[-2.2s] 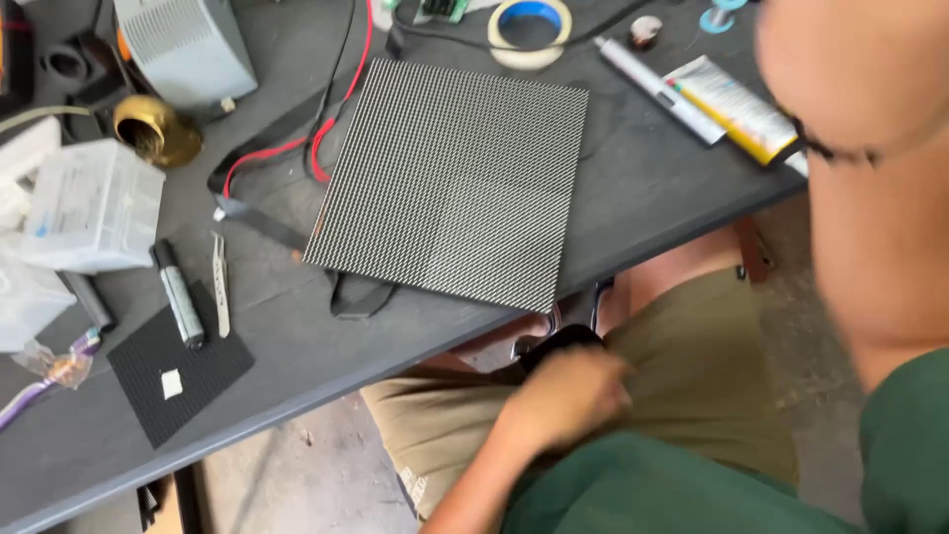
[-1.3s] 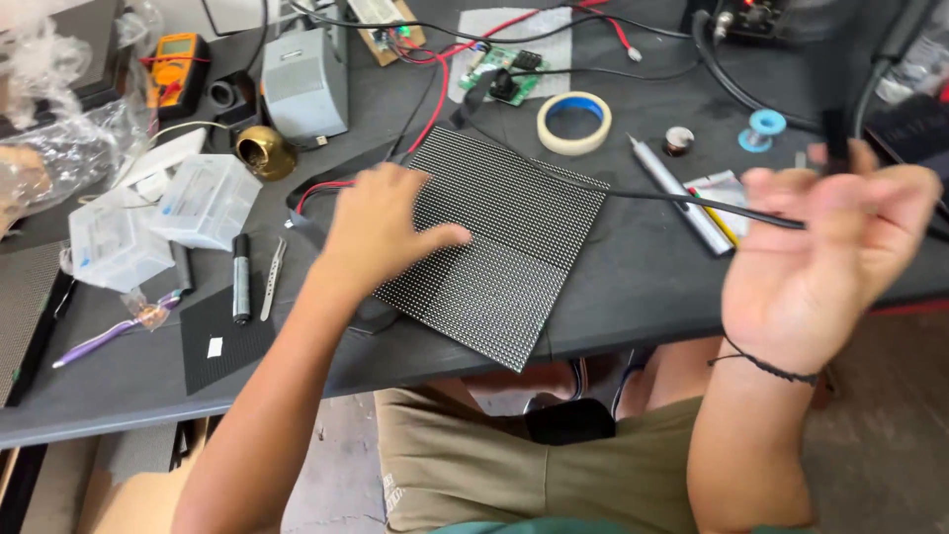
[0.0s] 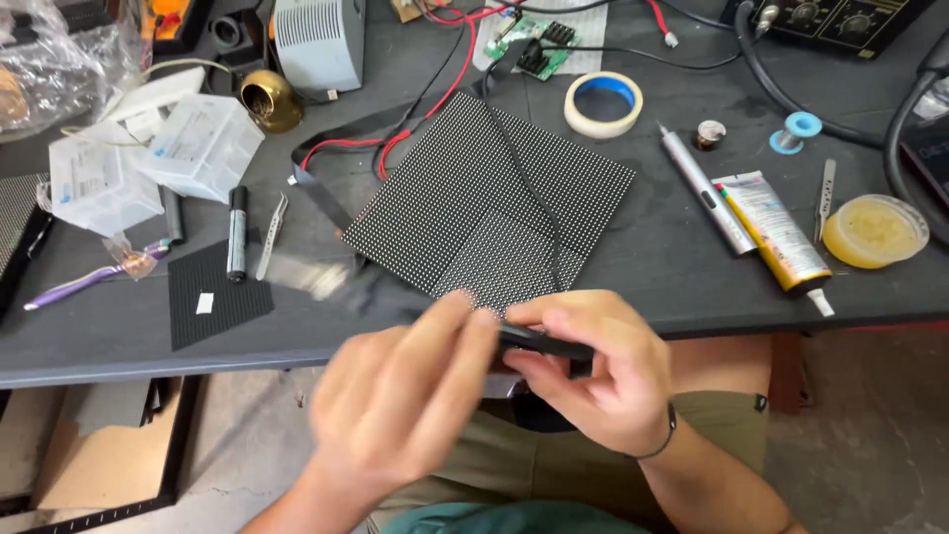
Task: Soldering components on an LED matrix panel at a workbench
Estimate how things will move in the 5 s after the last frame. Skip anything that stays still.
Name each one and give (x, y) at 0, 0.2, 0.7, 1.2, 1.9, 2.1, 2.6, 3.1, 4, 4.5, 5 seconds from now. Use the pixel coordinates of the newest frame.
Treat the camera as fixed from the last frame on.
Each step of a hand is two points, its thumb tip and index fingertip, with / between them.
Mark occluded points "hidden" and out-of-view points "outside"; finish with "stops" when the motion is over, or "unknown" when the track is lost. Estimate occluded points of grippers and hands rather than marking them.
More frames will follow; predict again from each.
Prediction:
black-handled corded soldering iron: (430, 316) (247, 344) outside (310, 436) (496, 424) (504, 410) (517, 411) (594, 389) (586, 387) (560, 379) (562, 385)
left hand: (471, 350)/(483, 318) (354, 343)/(383, 315) (28, 355)/(102, 298) (337, 523)/(348, 457) (466, 491)/(468, 475) (472, 474)/(478, 463) (510, 447)/(494, 438) (534, 417)/(551, 400) (544, 303)/(555, 285) (533, 288)/(554, 277) (531, 280)/(557, 273)
right hand: (525, 343)/(553, 310) (488, 261)/(483, 242) outside/(475, 7) (631, 356)/(618, 330) (530, 343)/(531, 293) (521, 333)/(523, 287) (555, 363)/(565, 329) (600, 426)/(582, 405) (584, 410)/(606, 389) (563, 397)/(574, 382) (559, 400)/(576, 388)

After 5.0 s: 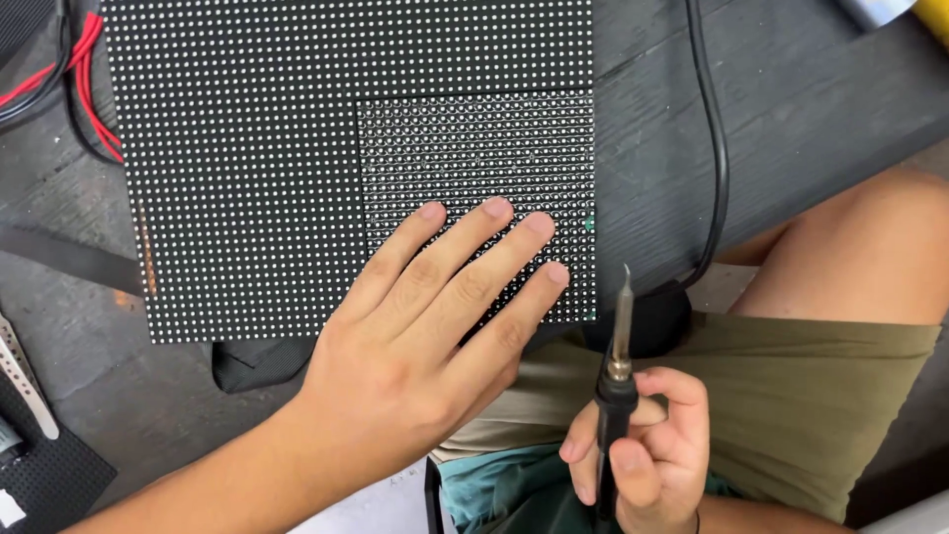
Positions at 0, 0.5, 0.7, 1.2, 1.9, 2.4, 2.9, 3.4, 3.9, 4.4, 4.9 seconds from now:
black-handled corded soldering iron: (615, 400) (620, 393) (614, 393) (602, 390) (589, 392) (588, 391) (589, 392) (591, 390) (608, 388) (600, 391) (594, 390)
right hand: (626, 441)/(634, 390) (643, 424)/(632, 373) (635, 429)/(631, 383) (616, 425)/(624, 377) (601, 430)/(612, 381) (597, 430)/(610, 386) (590, 435)/(618, 389) (585, 430)/(622, 390) (623, 420)/(629, 377) (625, 416)/(617, 371) (615, 419)/(614, 378)

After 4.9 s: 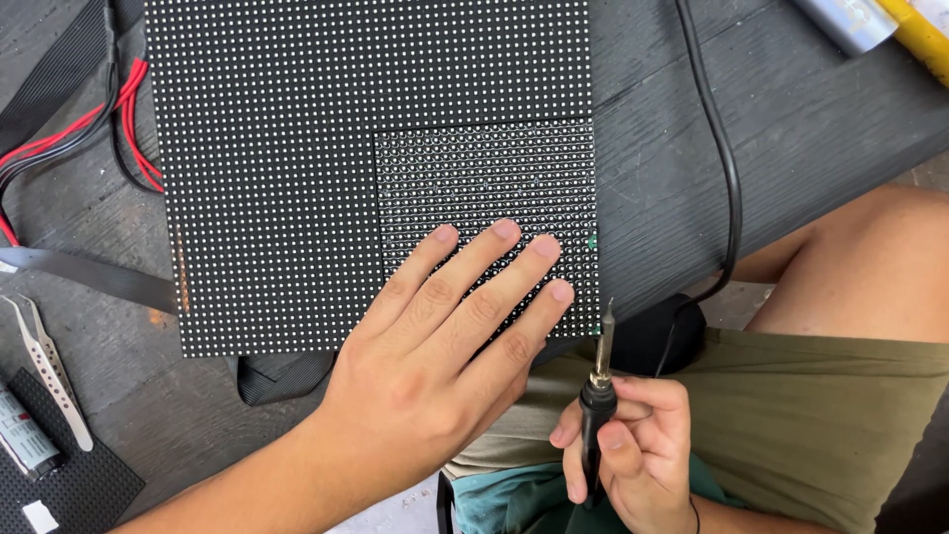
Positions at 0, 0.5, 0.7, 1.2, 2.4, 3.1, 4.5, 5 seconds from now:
right hand: (618, 431)/(617, 391) (608, 437)/(617, 400) (606, 438)/(616, 400) (594, 440)/(622, 400) (624, 430)/(624, 397) (631, 413)/(609, 382) (630, 399)/(575, 430) (630, 405)/(568, 421)

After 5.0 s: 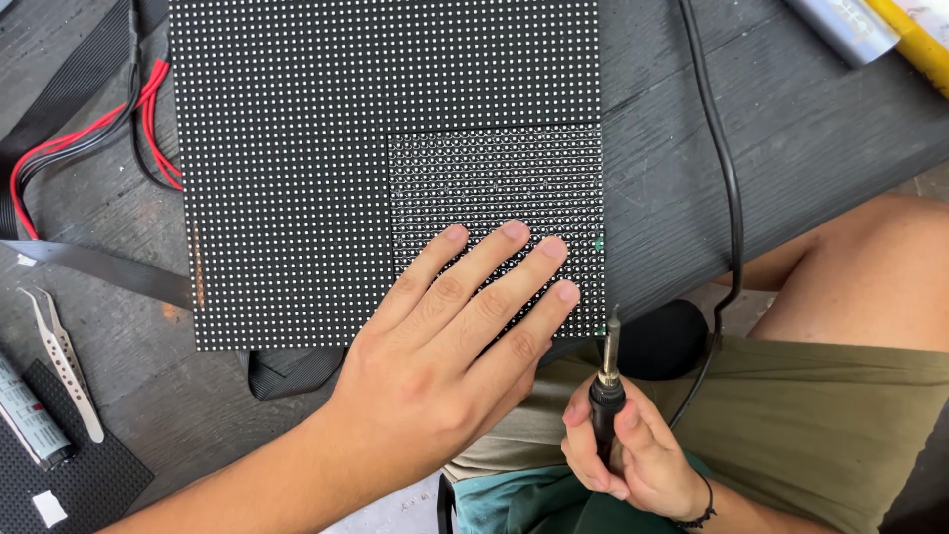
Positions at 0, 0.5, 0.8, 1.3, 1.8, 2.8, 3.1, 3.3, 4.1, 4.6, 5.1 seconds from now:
right hand: (633, 406)/(571, 422) (627, 413)/(571, 426) (622, 416)/(570, 423) (609, 426)/(563, 423) (600, 430)/(563, 419) (620, 408)/(557, 413) (610, 419)/(553, 415) (606, 422)/(554, 418) (599, 432)/(555, 428) (643, 404)/(582, 406) (626, 391)/(571, 418)

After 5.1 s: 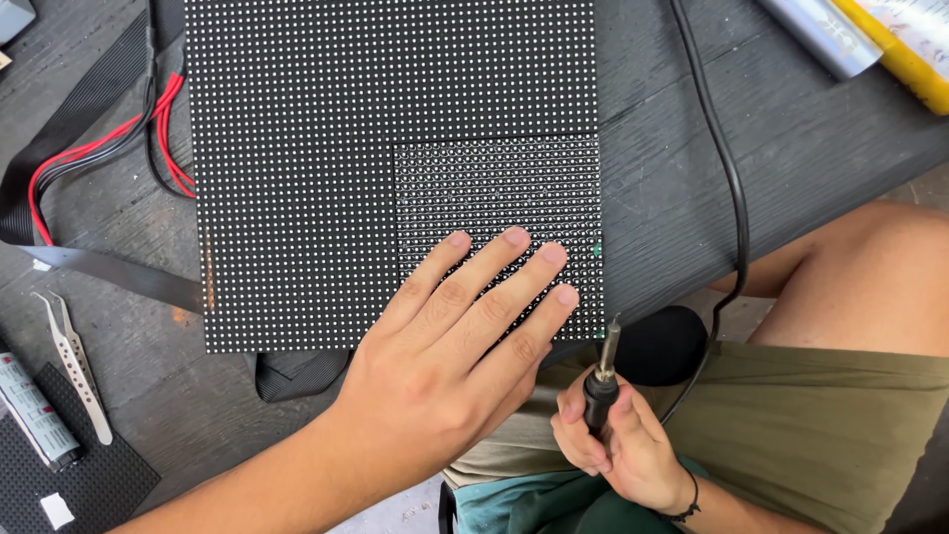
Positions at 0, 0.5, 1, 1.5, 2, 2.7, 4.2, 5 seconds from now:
right hand: (625, 392)/(571, 418) (620, 395)/(565, 423) (614, 403)/(559, 427) (611, 409)/(559, 423) (633, 406)/(579, 408) (617, 402)/(563, 411) (601, 411)/(571, 403) (629, 408)/(582, 396)

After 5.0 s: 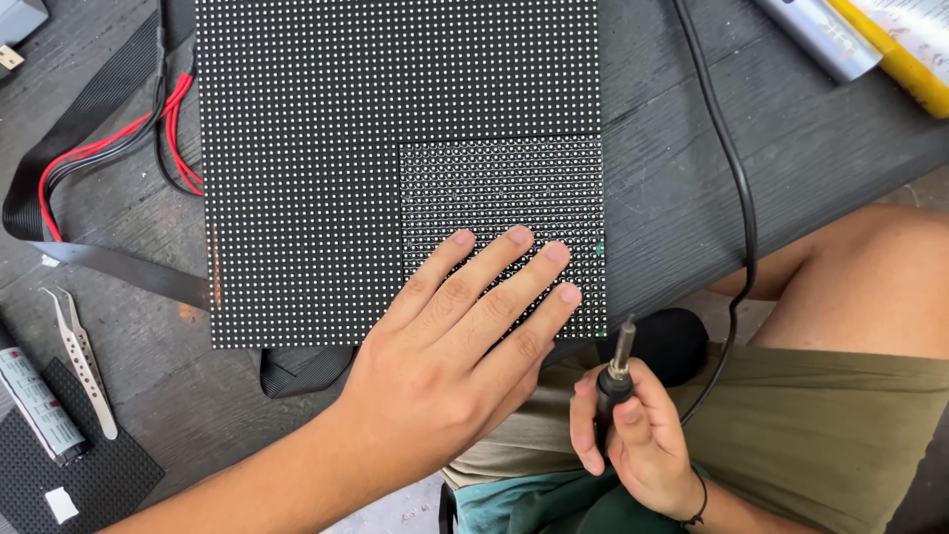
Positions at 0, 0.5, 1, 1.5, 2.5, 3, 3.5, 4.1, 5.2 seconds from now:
black LED matrix panel: (402, 159) (398, 164) (392, 188) (391, 190) (402, 166) stops
black-handled corded soldering iron: (614, 387) (668, 416) (738, 428) (712, 362) (696, 329) stops
left hand: (548, 329)/(573, 289) (544, 337)/(570, 296) (542, 351)/(566, 308) (534, 346)/(564, 308) (526, 329)/(572, 285) (529, 330)/(573, 285) unknown
right hand: (631, 403)/(584, 393) (645, 431)/(623, 390) (710, 455)/(710, 389) (706, 375)/(710, 330) (693, 336)/(703, 298) (692, 342)/(704, 298) (692, 347)/(704, 299) (695, 355)/(706, 303) (692, 347)/(711, 304)

